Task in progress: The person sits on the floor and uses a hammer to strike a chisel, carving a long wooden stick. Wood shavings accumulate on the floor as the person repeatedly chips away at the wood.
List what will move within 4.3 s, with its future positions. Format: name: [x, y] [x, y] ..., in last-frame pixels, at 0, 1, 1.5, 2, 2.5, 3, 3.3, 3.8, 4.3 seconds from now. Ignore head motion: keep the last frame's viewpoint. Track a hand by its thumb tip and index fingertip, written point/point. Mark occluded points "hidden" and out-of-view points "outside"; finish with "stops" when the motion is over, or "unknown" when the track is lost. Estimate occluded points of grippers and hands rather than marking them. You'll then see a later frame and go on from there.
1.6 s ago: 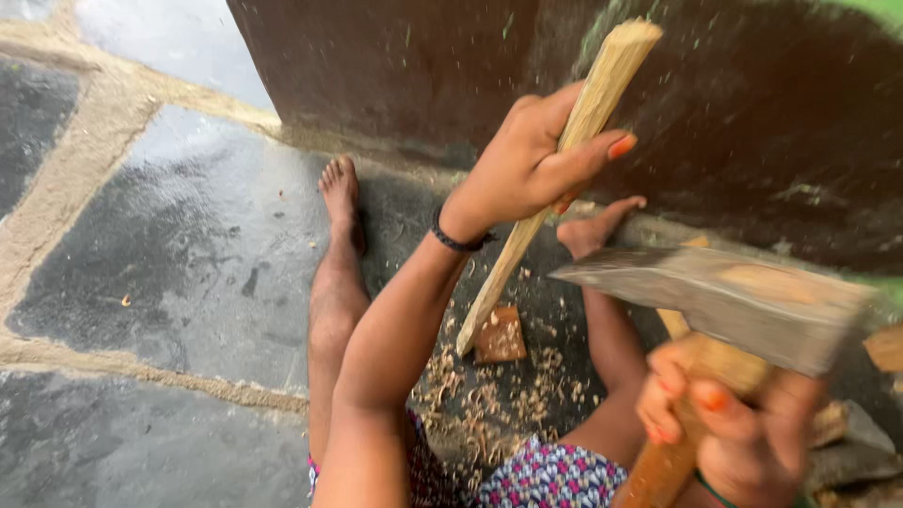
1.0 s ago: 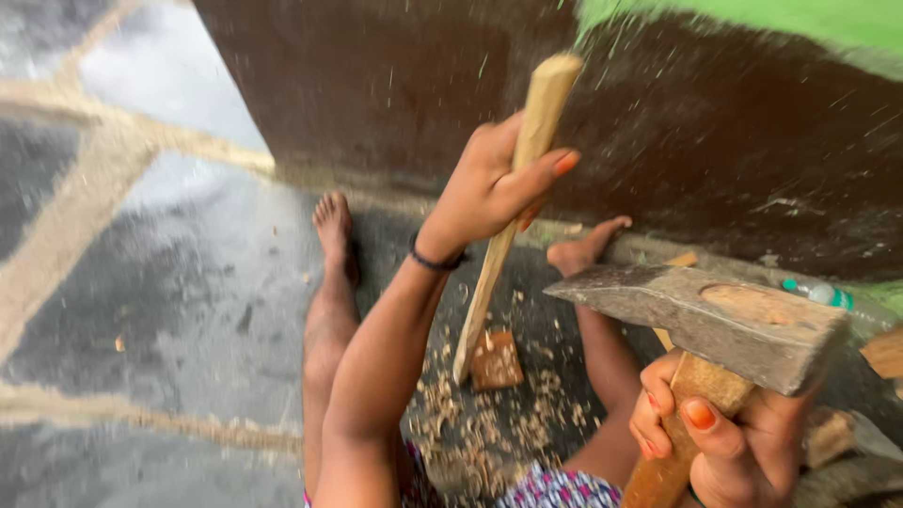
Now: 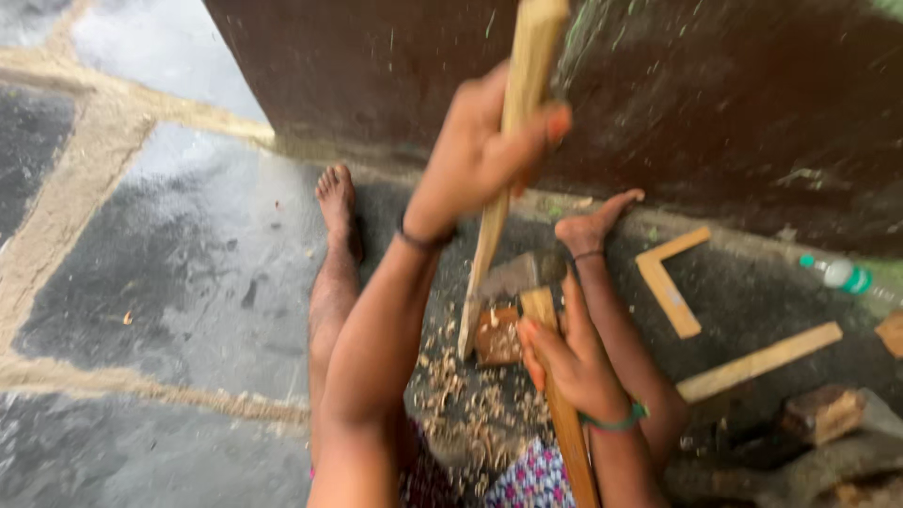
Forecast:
long wooden stick: [498, 205] [496, 192] [481, 196] [503, 198] [486, 201] [509, 204] [488, 207] [518, 198] [498, 198]
adze hammer with wooden handle: [539, 313] [626, 319] [511, 329] [740, 355] [522, 327] [747, 359] [518, 324] [682, 324] [582, 304]
left hand: [565, 110]/[558, 109] [565, 94]/[561, 84] [532, 94]/[527, 88] [566, 103]/[556, 102] [542, 108]/[534, 104] [577, 111]/[570, 104] [548, 106]/[544, 97] [596, 108]/[590, 105] [563, 105]/[548, 111]
right hand: [530, 333]/[549, 272] [611, 333]/[641, 273] [502, 341]/[520, 283] [711, 356]/[772, 299] [511, 336]/[538, 282] [729, 378]/[843, 303] [509, 341]/[529, 284] [678, 343]/[723, 261] [582, 313]/[588, 256]

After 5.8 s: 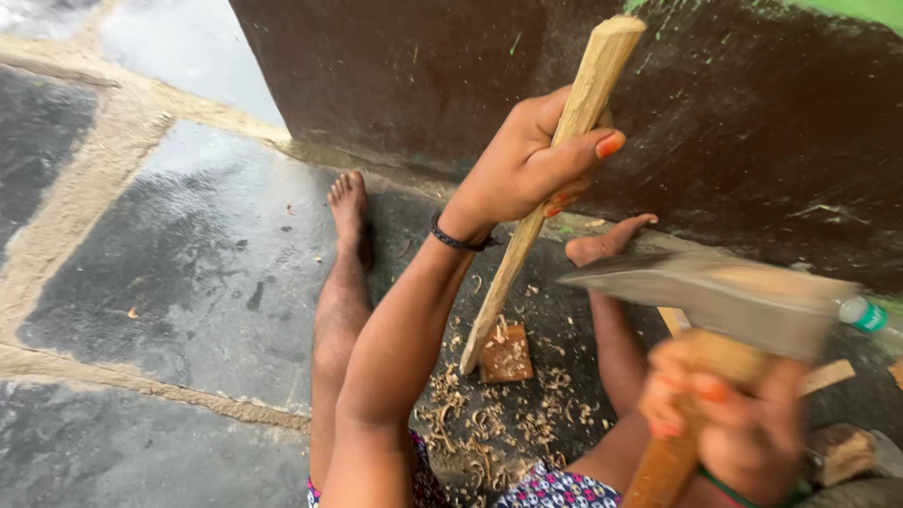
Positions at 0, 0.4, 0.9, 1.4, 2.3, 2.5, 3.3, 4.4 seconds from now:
long wooden stick: [532, 222] [521, 230] [532, 241] [524, 230] [523, 225] [519, 221] [512, 208] [509, 217]
adze hammer with wooden handle: [720, 364] [562, 333] [633, 366] [730, 377] [570, 349] [550, 342] [623, 339] [540, 341]
left hand: [610, 144]/[605, 141] [578, 150]/[562, 162] [609, 175]/[591, 181] [595, 156]/[580, 166] [593, 141]/[578, 156] [582, 143]/[583, 127] [576, 110]/[566, 127] [569, 108]/[556, 134]
right hand: [716, 377]/[671, 359] [557, 350]/[563, 292] [613, 380]/[604, 350] [716, 402]/[713, 336] [570, 368]/[570, 328] [533, 351]/[552, 302] [615, 356]/[613, 326] [531, 364]/[553, 309]

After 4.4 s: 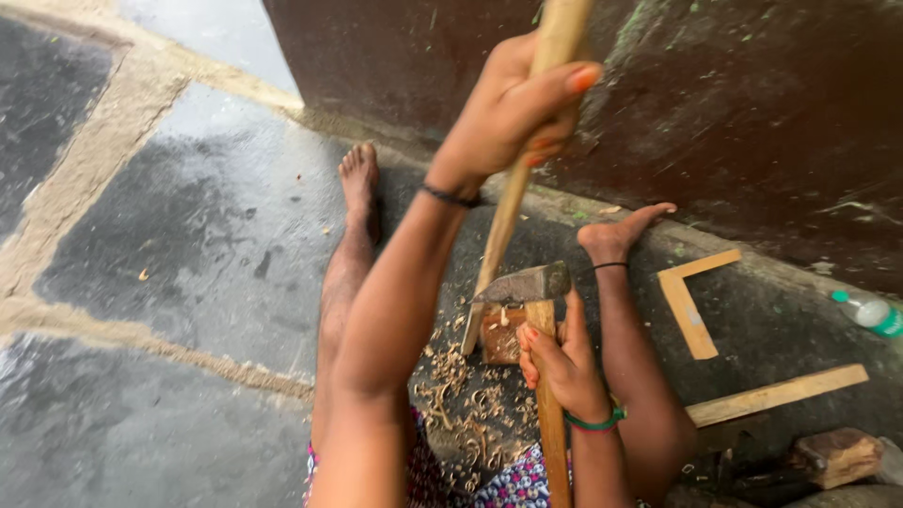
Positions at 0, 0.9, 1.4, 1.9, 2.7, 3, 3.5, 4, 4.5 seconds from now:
long wooden stick: [516, 186] [508, 161] [511, 157] [534, 188] [531, 208] [519, 202] [484, 208] [550, 214] [550, 216]
adze hammer with wooden handle: [540, 319] [591, 302] [509, 323] [536, 313] [522, 334] [524, 333] [525, 323] [526, 332] [524, 330]
left hand: [589, 69]/[573, 99] [583, 37]/[567, 76] [569, 35]/[562, 59] [637, 73]/[629, 63] [608, 106]/[589, 84] [583, 82]/[594, 63] [550, 92]/[541, 76] [630, 119]/[645, 95] [615, 127]/[628, 128]
right hand: [529, 341]/[556, 287] [576, 313]/[597, 286] [604, 228]/[665, 214] [528, 329]/[552, 296] [509, 342]/[524, 314] [516, 342]/[541, 303] [515, 332]/[536, 289] [520, 344]/[537, 299] [515, 343]/[534, 305]

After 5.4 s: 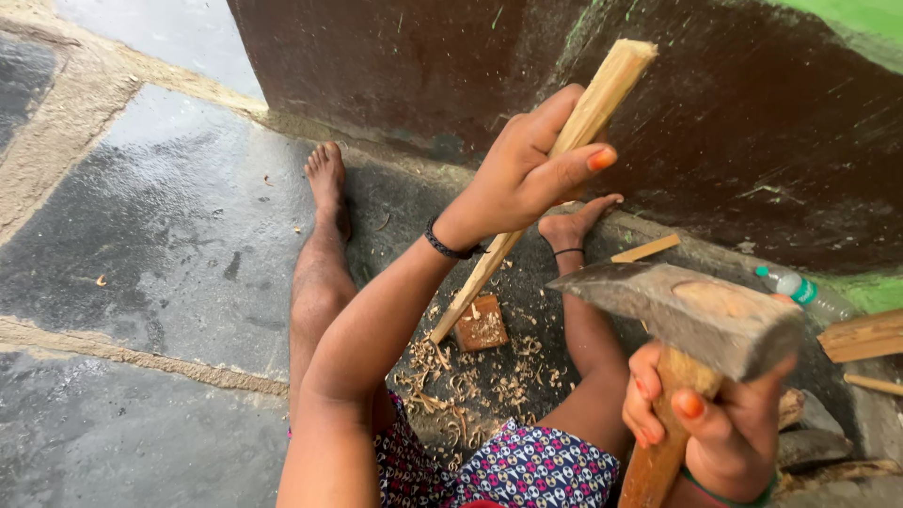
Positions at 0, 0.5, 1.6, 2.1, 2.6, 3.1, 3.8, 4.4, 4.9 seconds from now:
long wooden stick: [514, 233] [541, 216] [537, 204] [523, 197] [490, 167] [492, 170] [505, 184] [512, 201] [520, 185]
adze hammer with wooden handle: [687, 378] [569, 320] [564, 308] [667, 317] [580, 260] [536, 261] [541, 263] [520, 292] [653, 312]
left hand: [611, 156]/[591, 141] [631, 177]/[623, 147] [623, 148]/[616, 122] [597, 123]/[601, 96] [539, 64]/[543, 49] [556, 63]/[555, 53] [571, 92]/[573, 76] [588, 106]/[587, 86] [603, 99]/[599, 89]
right hand: [693, 397]/[718, 302] [558, 331]/[581, 274] [548, 314]/[557, 277] [673, 341]/[686, 267] [575, 269]/[604, 202] [528, 263]/[561, 209] [538, 272]/[559, 216] [515, 307]/[541, 252] [660, 330]/[644, 271]

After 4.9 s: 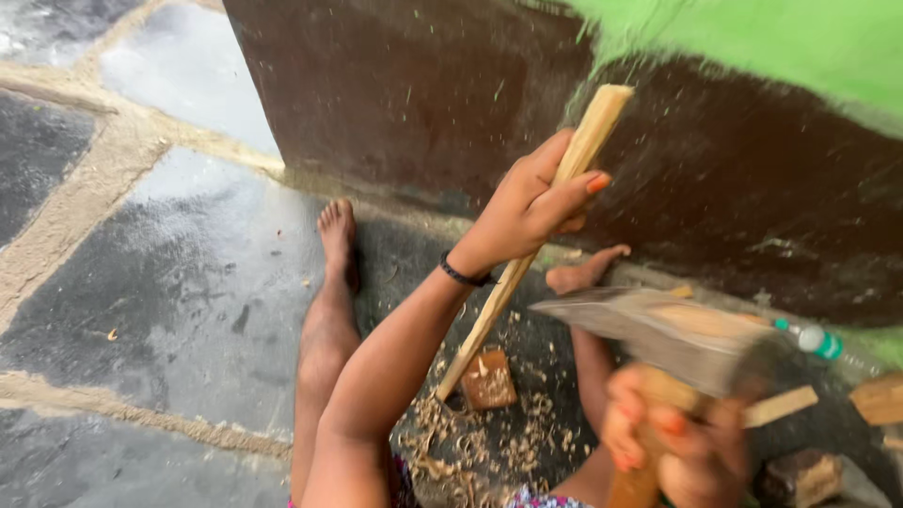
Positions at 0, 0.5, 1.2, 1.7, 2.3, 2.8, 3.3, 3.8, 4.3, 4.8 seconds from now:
long wooden stick: [522, 261] [507, 263] [519, 266] [519, 274] [508, 270] [531, 264] [511, 269] [516, 251] [532, 277] [519, 265]
adze hammer with wooden handle: [663, 395] [610, 368] [616, 365] [551, 351] [516, 371] [634, 393] [655, 402] [546, 350] [552, 366] [653, 409]
left hand: [600, 183]/[596, 172] [572, 173]/[576, 158] [580, 182]/[581, 155] [583, 199]/[588, 167] [570, 177]/[566, 168] [604, 194]/[599, 184] [579, 183]/[580, 171] [581, 171]/[578, 154] [614, 209]/[602, 192] [594, 192]/[583, 186]
right hand: [671, 418]/[652, 350] [614, 379]/[603, 331] [613, 380]/[614, 336] [540, 357]/[569, 289] [506, 381]/[524, 329] [626, 404]/[599, 367] [661, 420]/[645, 338] [538, 367]/[557, 331] [554, 376]/[560, 334] [659, 432]/[667, 348]

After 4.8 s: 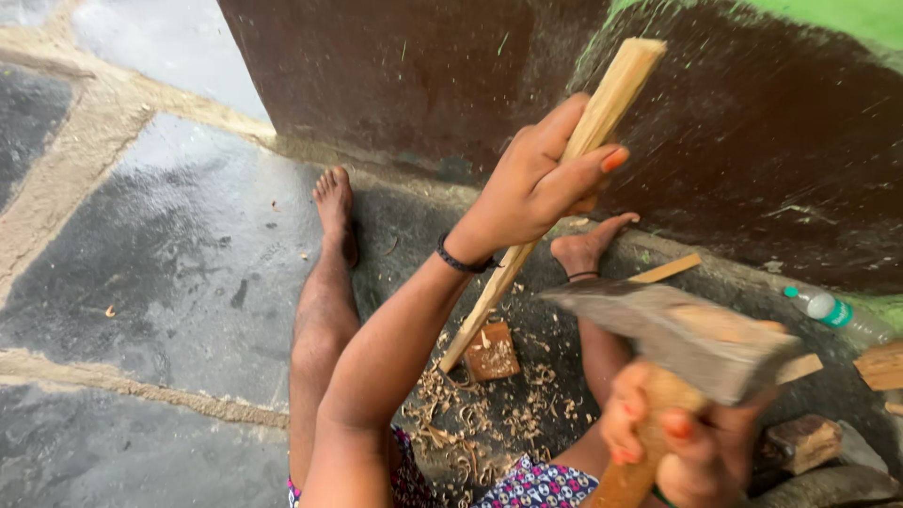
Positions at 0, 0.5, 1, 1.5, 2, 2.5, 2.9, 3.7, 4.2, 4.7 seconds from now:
adze hammer with wooden handle: [670, 395] [603, 353] [554, 349] [543, 345] [697, 367] [592, 343] [550, 342] [538, 340] [574, 375] [669, 417]
left hand: [616, 158]/[603, 151] [616, 167]/[609, 152] [613, 180]/[614, 159] [602, 160]/[596, 145] [627, 155]/[619, 142] [613, 162]/[603, 147] [629, 142]/[614, 126] [598, 146]/[593, 132] [619, 157]/[608, 139] [614, 157]/[606, 135]
right hand: [677, 421]/[688, 330] [593, 357]/[584, 315] [547, 354]/[562, 296] [532, 357]/[545, 320] [710, 392]/[669, 366] [584, 352]/[593, 322] [541, 353]/[551, 324] [535, 351]/[552, 289] [547, 354]/[558, 307] [669, 446]/[636, 425]

